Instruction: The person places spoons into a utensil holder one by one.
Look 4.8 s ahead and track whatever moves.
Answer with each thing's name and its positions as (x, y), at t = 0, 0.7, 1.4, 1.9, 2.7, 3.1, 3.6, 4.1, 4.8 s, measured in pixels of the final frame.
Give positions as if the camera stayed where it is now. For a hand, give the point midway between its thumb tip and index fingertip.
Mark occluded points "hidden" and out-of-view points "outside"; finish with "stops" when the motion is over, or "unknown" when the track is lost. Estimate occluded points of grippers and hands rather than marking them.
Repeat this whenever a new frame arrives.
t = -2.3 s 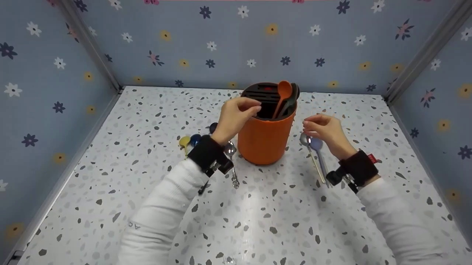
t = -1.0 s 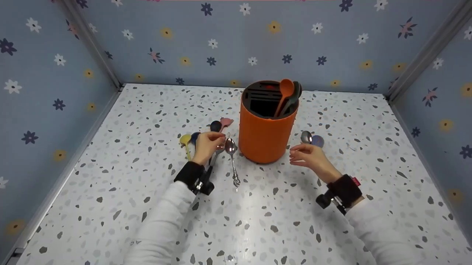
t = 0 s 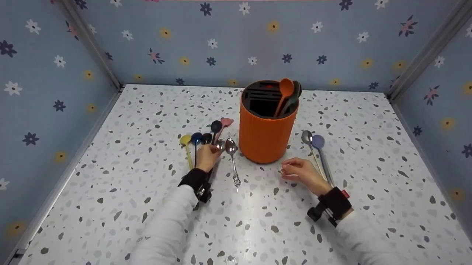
steel spoon with dark brown handle: (214, 168) (214, 169) (221, 172) (224, 171) (241, 167) (245, 165) (247, 160) (250, 144) (253, 111)
left hand: (216, 147) (211, 155) (215, 161) (219, 158) (235, 156) (239, 153) (240, 146) (242, 129) (247, 96)
right hand: (277, 162) (279, 165) (277, 168) (270, 170) (252, 178) (248, 179) (249, 175) (252, 159) (255, 130)

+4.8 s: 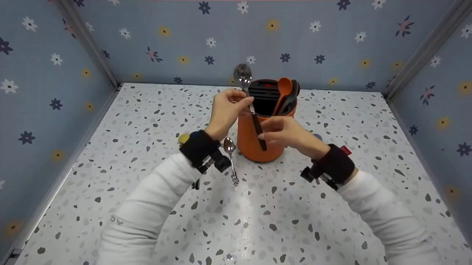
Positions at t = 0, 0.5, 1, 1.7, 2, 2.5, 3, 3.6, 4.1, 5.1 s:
steel spoon with dark brown handle: (252, 110) (256, 81) (257, 74) (256, 79) (258, 80) (251, 97) stops
left hand: (246, 94) (249, 67) (251, 58) (250, 63) (251, 64) (244, 73) (223, 84) (209, 107) (204, 120) (203, 138)
right hand: (253, 129) (257, 104) (255, 93) (253, 93) (254, 93) (258, 96) (262, 108) (258, 125) (257, 139) (259, 157)

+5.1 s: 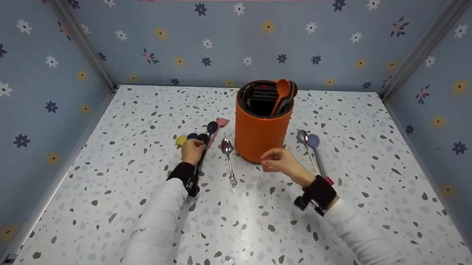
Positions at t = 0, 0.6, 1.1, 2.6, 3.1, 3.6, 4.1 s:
matte black plastic spoon: (207, 144) (207, 144) (208, 145) (221, 140) (230, 140) (237, 140) (242, 137)
left hand: (200, 140) (204, 144) (202, 147) (218, 147) (228, 147) (235, 148) (240, 145)
right hand: (256, 158) (258, 162) (260, 165) (256, 168) (247, 168) (242, 167) (244, 164)

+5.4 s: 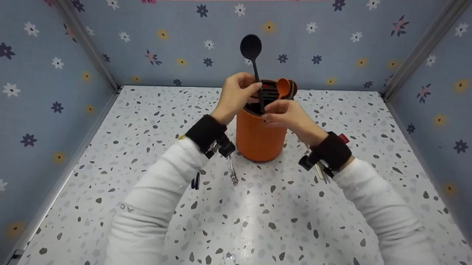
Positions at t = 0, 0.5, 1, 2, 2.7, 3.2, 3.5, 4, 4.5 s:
matte black plastic spoon: (257, 76) (259, 66) (257, 68) hidden hidden (265, 110) stops
left hand: (254, 80) (256, 64) (252, 62) (226, 71) (212, 92) (205, 108) (202, 120) (201, 134) (198, 140)
right hand: (259, 112) (259, 94) (256, 91) (262, 91) (249, 105) (241, 122) (241, 136) (243, 150) (246, 157)

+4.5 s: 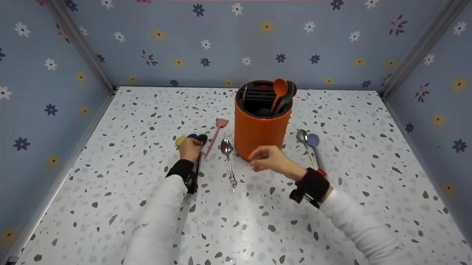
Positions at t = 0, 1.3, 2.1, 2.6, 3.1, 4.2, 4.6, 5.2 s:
long glossy black spoon: (198, 163) (201, 164) (216, 165) (229, 166) (240, 168) (244, 149) (249, 121) (264, 71)
left hand: (196, 141) (198, 149) (209, 148) (221, 149) (232, 150) (238, 127) (245, 99) (264, 57)
right hand: (245, 159) (250, 169) (250, 172) (247, 173) (240, 180) (239, 162) (244, 137) (253, 95)

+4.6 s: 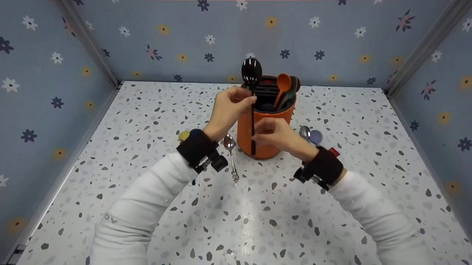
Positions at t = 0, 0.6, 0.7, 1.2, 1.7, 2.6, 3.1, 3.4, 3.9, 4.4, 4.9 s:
long glossy black spoon: (252, 108) (269, 63) (270, 59) (263, 56) (261, 62) hidden hidden hidden hidden hidden hidden
left hand: (249, 94) (268, 51) (268, 47) (261, 41) (257, 46) (227, 57) (209, 76) (203, 90) (195, 110) (189, 128) (190, 138)
right hand: (247, 132) (257, 89) (258, 84) (257, 74) (254, 74) (263, 84) (261, 84) (254, 101) (255, 126) (255, 140) (256, 150)

